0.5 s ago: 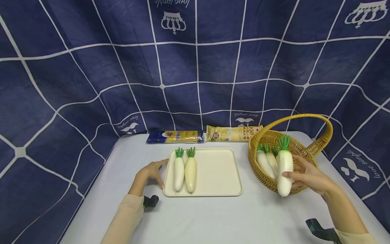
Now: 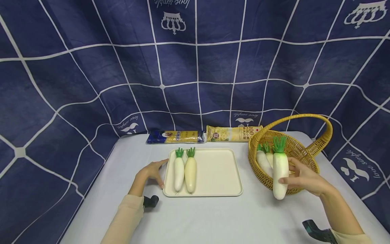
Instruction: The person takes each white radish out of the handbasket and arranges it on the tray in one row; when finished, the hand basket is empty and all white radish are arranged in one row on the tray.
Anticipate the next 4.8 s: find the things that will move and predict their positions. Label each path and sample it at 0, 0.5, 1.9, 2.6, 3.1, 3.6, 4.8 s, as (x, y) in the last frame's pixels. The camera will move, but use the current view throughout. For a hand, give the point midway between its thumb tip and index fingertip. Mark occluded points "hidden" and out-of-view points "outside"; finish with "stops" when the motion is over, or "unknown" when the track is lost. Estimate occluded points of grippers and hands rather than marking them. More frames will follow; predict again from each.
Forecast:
white radish with green leaves: (280, 175) (269, 176) (231, 166) (220, 166) (212, 167) (207, 170) (202, 172)
right hand: (281, 171) (271, 172) (232, 162) (219, 162) (211, 165) (204, 168) (201, 172)

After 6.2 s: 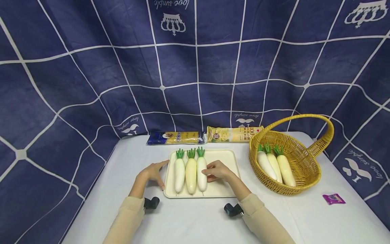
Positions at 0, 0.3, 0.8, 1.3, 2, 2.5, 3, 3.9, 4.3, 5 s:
right hand: (201, 174) (206, 174) (218, 177) (243, 178) (274, 163) (276, 156) (271, 156) (266, 158) (264, 158) (263, 164)

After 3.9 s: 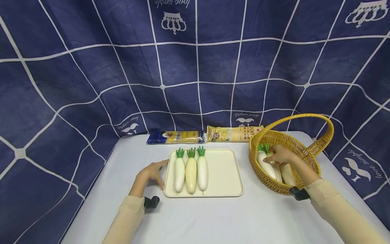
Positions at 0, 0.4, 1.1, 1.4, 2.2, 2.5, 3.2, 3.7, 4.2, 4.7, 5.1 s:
white radish with green leaves: (266, 165) (266, 165) (266, 165) (266, 165) (268, 162) (271, 159) (277, 156) (278, 161) (278, 167) (273, 173) (267, 175)
right hand: (266, 157) (265, 158) (263, 163) (263, 165) (266, 162) (269, 158) (279, 152) (280, 157) (281, 164) (277, 169) (269, 172)

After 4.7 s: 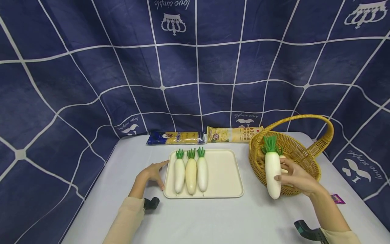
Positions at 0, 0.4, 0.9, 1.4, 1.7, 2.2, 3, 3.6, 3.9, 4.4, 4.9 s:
white radish with green leaves: (273, 174) (267, 176) (255, 176) (242, 173) (236, 172) (228, 170) (222, 172) (219, 173) (218, 173) (216, 174) (213, 173)
right hand: (276, 170) (269, 173) (256, 173) (244, 169) (238, 167) (229, 167) (222, 169) (219, 170) (218, 170) (215, 170) (213, 170)

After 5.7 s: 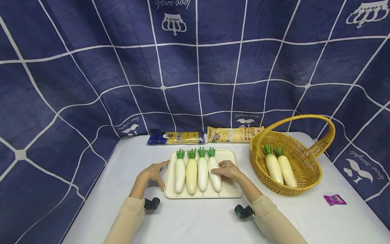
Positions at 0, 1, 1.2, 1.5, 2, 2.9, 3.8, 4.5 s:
right hand: (214, 170) (230, 169) (239, 166) (252, 164) (267, 158) (271, 155) (270, 166) (267, 167)

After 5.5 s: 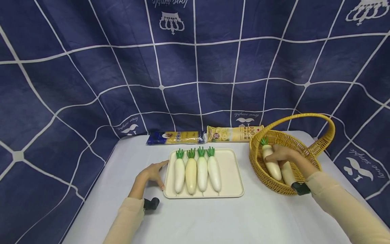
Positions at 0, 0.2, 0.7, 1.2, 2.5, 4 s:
cream-colored radish with green leaves: (271, 163) (272, 161) (271, 159) (275, 159) (277, 167) (270, 173)
right hand: (269, 160) (269, 157) (270, 154) (275, 151) (280, 159) (271, 167)

